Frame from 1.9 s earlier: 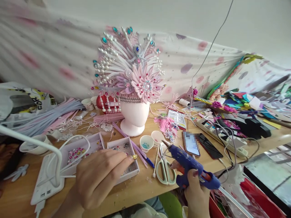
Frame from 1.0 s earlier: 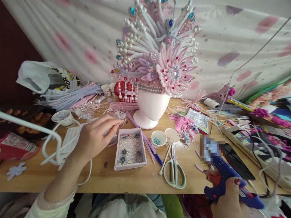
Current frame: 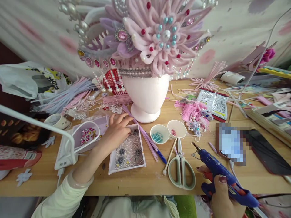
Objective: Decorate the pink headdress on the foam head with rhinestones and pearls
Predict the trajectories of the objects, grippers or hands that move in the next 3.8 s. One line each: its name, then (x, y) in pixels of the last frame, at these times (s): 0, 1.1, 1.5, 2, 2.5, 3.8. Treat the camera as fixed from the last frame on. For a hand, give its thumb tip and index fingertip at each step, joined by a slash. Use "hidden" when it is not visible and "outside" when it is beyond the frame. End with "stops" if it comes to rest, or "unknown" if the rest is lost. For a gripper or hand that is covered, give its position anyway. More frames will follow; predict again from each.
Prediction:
blue hot glue gun: (217, 171) (197, 155) stops
small yellow rhinestone: hidden (116, 140) (118, 139) (116, 138) (114, 138) (107, 137)
left hand: (129, 132)/(129, 136) (113, 140)/(113, 140) (115, 137)/(116, 139) (113, 136)/(114, 137) (111, 137)/(111, 137) (106, 137)/(105, 136)
right hand: (210, 167)/(208, 174) (143, 165)/(142, 158) (120, 143)/(115, 139) (130, 138)/(124, 139) (124, 143)/(124, 139) (125, 145)/(121, 139)

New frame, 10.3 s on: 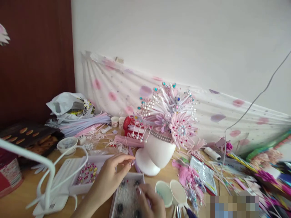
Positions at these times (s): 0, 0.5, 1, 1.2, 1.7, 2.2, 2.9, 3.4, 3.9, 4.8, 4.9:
left hand: (129, 158)/(133, 157) (134, 183)/(139, 178) (125, 165)/(121, 179) (132, 172)/(125, 189) (136, 175)/(129, 190) (122, 159)/(121, 176) (131, 164)/(128, 176) (136, 165)/(130, 178) (131, 160)/(131, 165) (133, 176)/(126, 176) (125, 174)/(120, 173)
right hand: (138, 185)/(134, 190) (144, 182)/(135, 186) (145, 177)/(142, 193) (139, 177)/(137, 183) (136, 182)/(134, 182) (150, 183)/(147, 185) (158, 190)/(156, 189) (125, 206)/(124, 208) (143, 185)/(141, 186) (147, 181)/(143, 183) (148, 181)/(144, 183)

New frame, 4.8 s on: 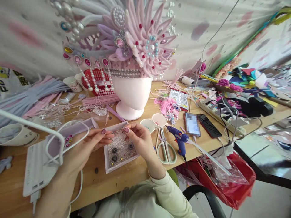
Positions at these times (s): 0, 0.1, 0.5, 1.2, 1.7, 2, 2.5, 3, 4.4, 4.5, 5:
left hand: (109, 131)/(108, 132) (100, 132)/(99, 133) (104, 141)/(100, 136) (84, 139)/(88, 141) (112, 134)/(116, 130) (116, 138)/(118, 129) (115, 137)/(117, 135) (115, 141)/(118, 141) (115, 132)/(122, 130) (112, 133)/(121, 130) (115, 138)/(121, 133)
right hand: (124, 129)/(125, 130) (126, 128)/(126, 130) (128, 124)/(128, 124) (130, 112)/(135, 110) (112, 122)/(120, 119) (109, 122)/(115, 121) (110, 123)/(115, 124) (109, 124)/(116, 126) (119, 131)/(117, 137) (119, 130)/(117, 137) (116, 138)/(116, 141)

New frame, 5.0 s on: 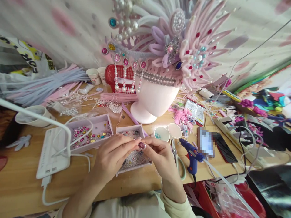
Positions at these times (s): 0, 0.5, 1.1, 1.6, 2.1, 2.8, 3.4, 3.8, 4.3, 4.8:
left hand: (135, 144)/(143, 141) (130, 142)/(138, 143) (128, 143)/(138, 143) (129, 140)/(126, 147) (143, 136)/(146, 143) (124, 137)/(125, 147) (190, 182)/(205, 187) (152, 147)/(149, 145) (141, 137)/(135, 139) (132, 131)/(128, 143)
right hand: (138, 146)/(136, 148) (141, 146)/(135, 148) (139, 146)/(132, 148) (154, 137)/(149, 140) (145, 139)/(138, 148) (158, 145)/(153, 150) (171, 146)/(159, 156) (155, 143)/(148, 157) (159, 139)/(152, 151) (154, 135)/(147, 146)

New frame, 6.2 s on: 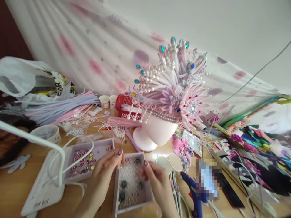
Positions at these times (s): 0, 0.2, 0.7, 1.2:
left hand: (122, 149)/(121, 165) (136, 164)/(134, 167) (132, 161)/(129, 167) (135, 169)/(134, 174)
right hand: (144, 161)/(139, 177) (149, 159)/(140, 170) (150, 161)/(139, 171) (150, 159)/(150, 180)

